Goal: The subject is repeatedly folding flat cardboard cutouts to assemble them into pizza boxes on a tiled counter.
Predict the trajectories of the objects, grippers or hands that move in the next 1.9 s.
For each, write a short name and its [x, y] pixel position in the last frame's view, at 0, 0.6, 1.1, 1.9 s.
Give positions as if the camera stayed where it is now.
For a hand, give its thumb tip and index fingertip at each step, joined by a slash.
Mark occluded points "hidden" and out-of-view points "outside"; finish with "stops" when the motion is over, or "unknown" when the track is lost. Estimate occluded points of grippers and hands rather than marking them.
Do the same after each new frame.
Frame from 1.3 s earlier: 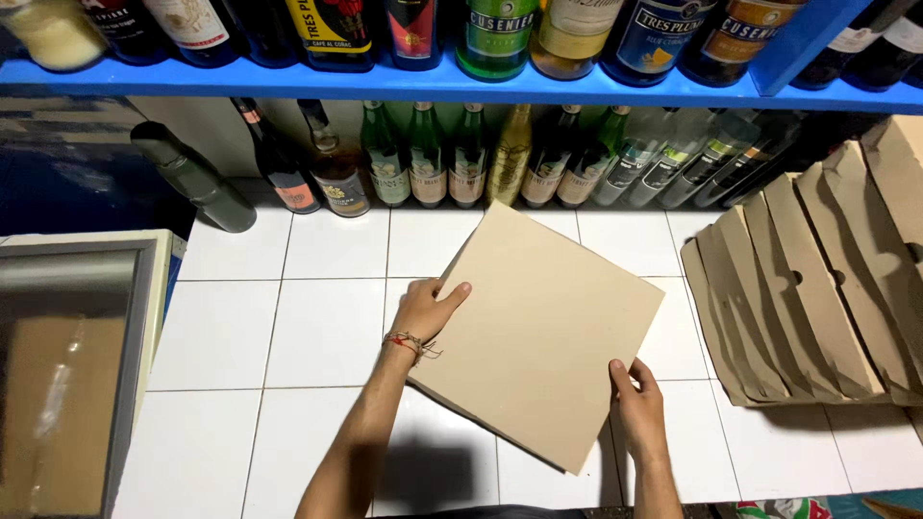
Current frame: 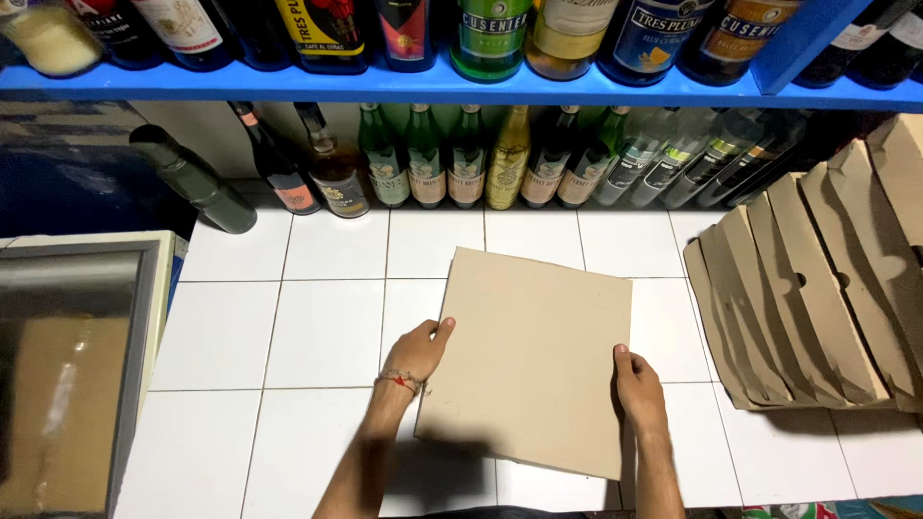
left hand: [449, 318]/[443, 336] [461, 268]/[449, 289] [469, 261]/[455, 285] [458, 316]/[441, 311]
right hand: [621, 345]/[614, 359] [629, 323]/[627, 328] [622, 319]/[622, 326] [608, 345]/[631, 356]

